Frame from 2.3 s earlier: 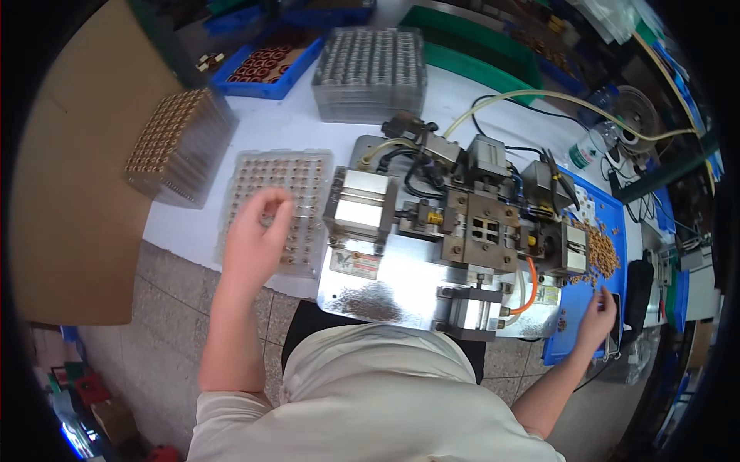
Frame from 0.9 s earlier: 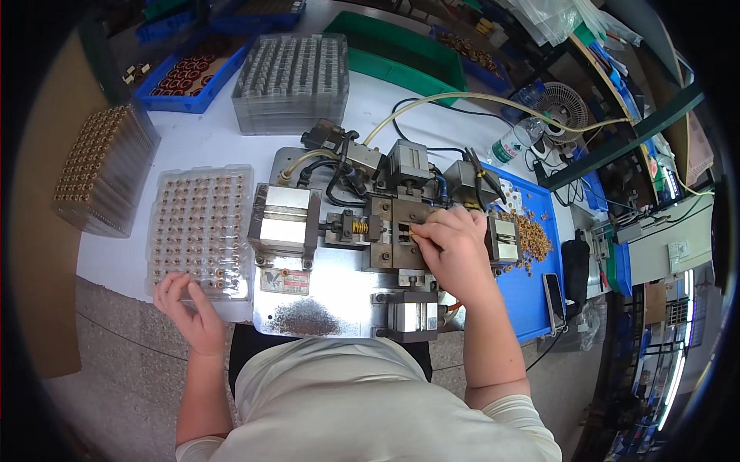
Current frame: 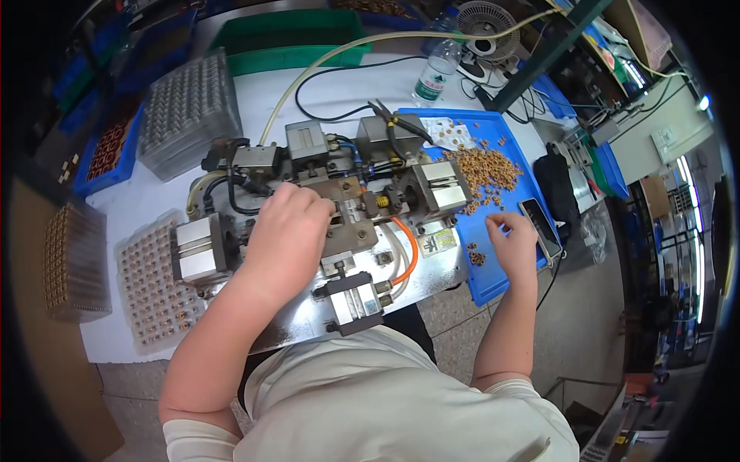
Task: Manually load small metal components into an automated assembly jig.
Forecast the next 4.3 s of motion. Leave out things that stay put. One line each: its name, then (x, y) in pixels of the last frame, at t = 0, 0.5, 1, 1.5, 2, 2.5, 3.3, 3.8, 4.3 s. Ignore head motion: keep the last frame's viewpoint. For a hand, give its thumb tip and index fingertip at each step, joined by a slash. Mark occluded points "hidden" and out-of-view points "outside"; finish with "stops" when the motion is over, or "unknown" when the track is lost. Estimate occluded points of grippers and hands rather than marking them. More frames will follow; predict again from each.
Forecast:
small copper coil component: (268, 204) (224, 199) hidden hidden hidden hidden hidden hidden hidden
small copper coil component: hidden hidden (492, 183) (337, 210) (336, 211) (330, 213) (329, 206) (158, 278) hidden
small copper coil component: hidden hidden hidden hidden hidden hidden hidden (502, 203) (334, 214)
left hand: (326, 223)/(329, 216) (222, 220)/(221, 207) (181, 308)/(180, 302) (178, 314)/(171, 304) (179, 324)/(173, 316) (176, 307)/(168, 302) (322, 213)/(326, 202) (163, 285)/(164, 277) (175, 300)/(173, 293)
right hand: (491, 224)/(492, 218) (485, 246)/(484, 246) (493, 195)/(495, 187) (352, 214)/(347, 206) (349, 217)/(342, 209) (344, 217)/(335, 209) (477, 244)/(483, 246) (505, 211)/(506, 207) (349, 216)/(343, 208)

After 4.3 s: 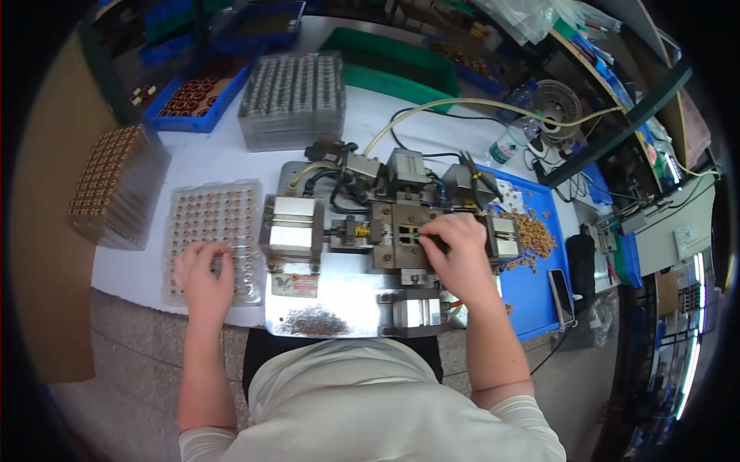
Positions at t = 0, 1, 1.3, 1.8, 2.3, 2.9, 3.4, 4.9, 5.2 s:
small copper coil component: (417, 234) (413, 235) (411, 233) (362, 204) (299, 169) hidden hidden hidden hidden
small copper coil component: hidden hidden hidden hidden hidden (490, 233) (423, 232) hidden (422, 211)
left hand: (226, 262)/(226, 254) (221, 285)/(223, 276) (315, 245)/(326, 235) (408, 240)/(416, 234) (293, 184)/(294, 173) (234, 249)/(233, 244) (223, 277)/(222, 264) (411, 237)/(414, 232) (412, 221)/(419, 210)
right hand: (429, 240)/(427, 232) (422, 238)/(420, 234) (421, 238)/(419, 232) (532, 281)/(532, 272) (513, 312)/(514, 307) (492, 245)/(494, 234) (432, 239)/(430, 230) (524, 280)/(525, 275) (511, 307)/(512, 309)

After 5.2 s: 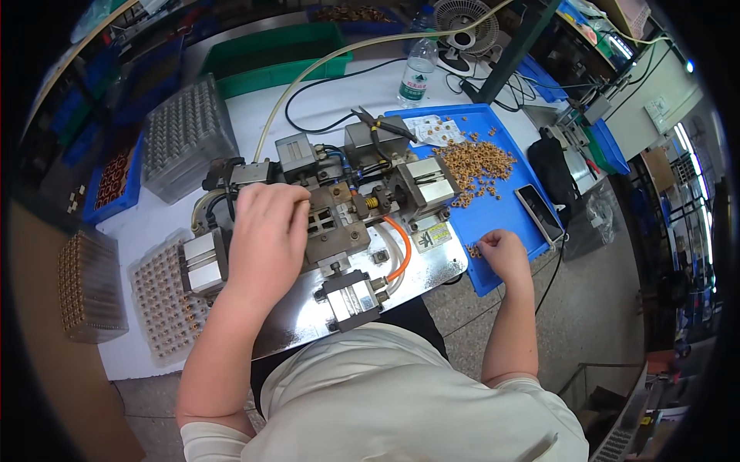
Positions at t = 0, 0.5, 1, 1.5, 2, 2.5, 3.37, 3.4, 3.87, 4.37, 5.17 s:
small copper coil component: (309, 199) (170, 278) hidden hidden hidden hidden hidden hidden hidden hidden hidden
small copper coil component: hidden hidden (381, 198) (328, 218) (324, 220) (320, 221) (302, 203) (291, 201) (179, 275) hidden hidden
small copper coil component: hidden hidden hidden hidden hidden hidden hidden hidden (498, 196) (394, 183) (346, 210)
left hand: (302, 213)/(304, 199) (167, 284)/(170, 280) (185, 295)/(183, 288) (190, 319)/(182, 306) (188, 335)/(182, 324) (251, 253)/(252, 240) (297, 215)/(302, 201) (282, 214)/(285, 199) (180, 285)/(182, 280) (180, 293)/(181, 281) (179, 306)/(181, 289)
right hand: (484, 245)/(486, 246) (490, 232)/(492, 229) (395, 203)/(390, 194) (341, 218)/(334, 212) (336, 220)/(331, 217) (340, 219)/(333, 214) (479, 251)/(481, 247) (481, 249)/(482, 245) (501, 202)/(503, 195) (403, 193)/(398, 181) (358, 218)/(350, 209)

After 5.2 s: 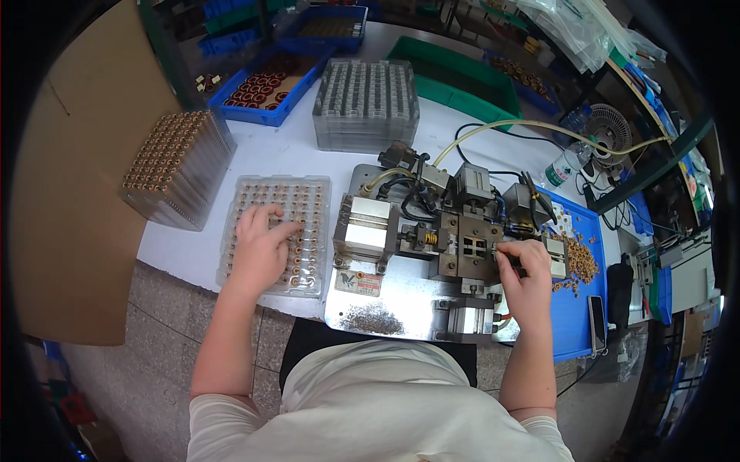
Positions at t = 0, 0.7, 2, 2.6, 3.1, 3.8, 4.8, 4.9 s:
small copper coil component: (497, 248) (494, 250) (495, 255) (493, 256) (487, 251) (479, 246) stops
left hand: (281, 241)/(294, 227) (282, 238)/(296, 227) (301, 231)/(298, 229) (301, 231)/(298, 229) (300, 231)/(298, 229) (276, 274)/(281, 259) (278, 278)/(284, 267) unknown

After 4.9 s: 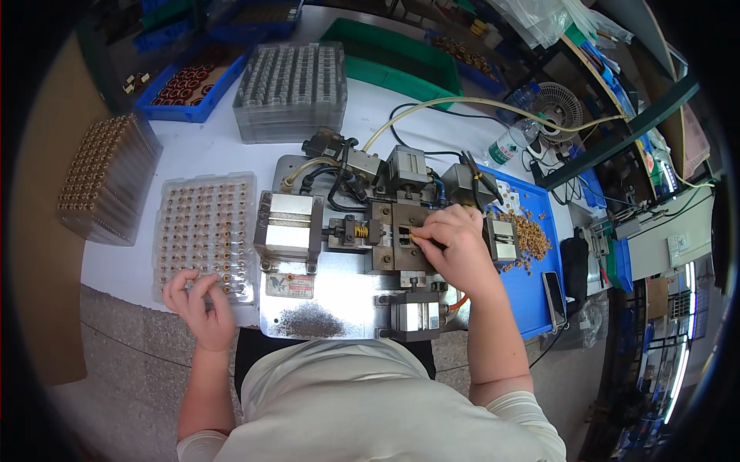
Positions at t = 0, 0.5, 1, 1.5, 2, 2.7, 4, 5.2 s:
small copper coil component: (410, 234) (415, 236) (302, 208) (217, 188) (226, 207) hidden hidden hidden
small copper coil component: hidden hidden hidden hidden (519, 261) (417, 234) hidden (224, 193)
right hand: (419, 240)/(417, 236) (434, 240)/(431, 231) (516, 309)/(517, 310) (519, 308)/(521, 307) (521, 272)/(524, 264) (426, 241)/(425, 234) (485, 247)/(486, 237) (506, 310)/(507, 308)

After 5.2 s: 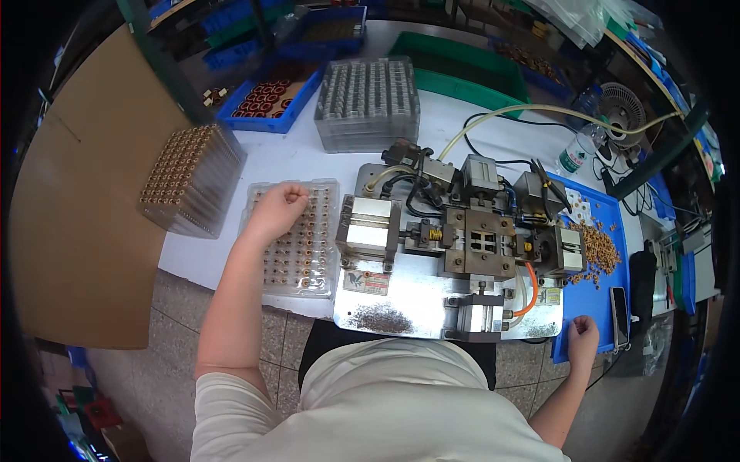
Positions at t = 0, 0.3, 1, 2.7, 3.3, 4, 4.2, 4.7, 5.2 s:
small copper coil component: hidden hidden hidden hidden (598, 266) (486, 238) (480, 235) (479, 238) (489, 243)
left hand: (304, 200)/(305, 197) (307, 204)/(306, 202) (297, 210)/(306, 206) (307, 194)/(312, 193) (293, 199)/(303, 191) (288, 281)/(293, 270) (289, 283)/(296, 274) (278, 282)/(284, 274) (470, 248)/(473, 241)
right hand: (571, 326)/(573, 324) (576, 318)/(578, 317) (578, 317)/(580, 316) (578, 317)/(581, 316) (596, 278)/(601, 266) (495, 245)/(492, 239) (491, 245)/(489, 239) (490, 243)/(488, 240) (505, 248)/(500, 237)

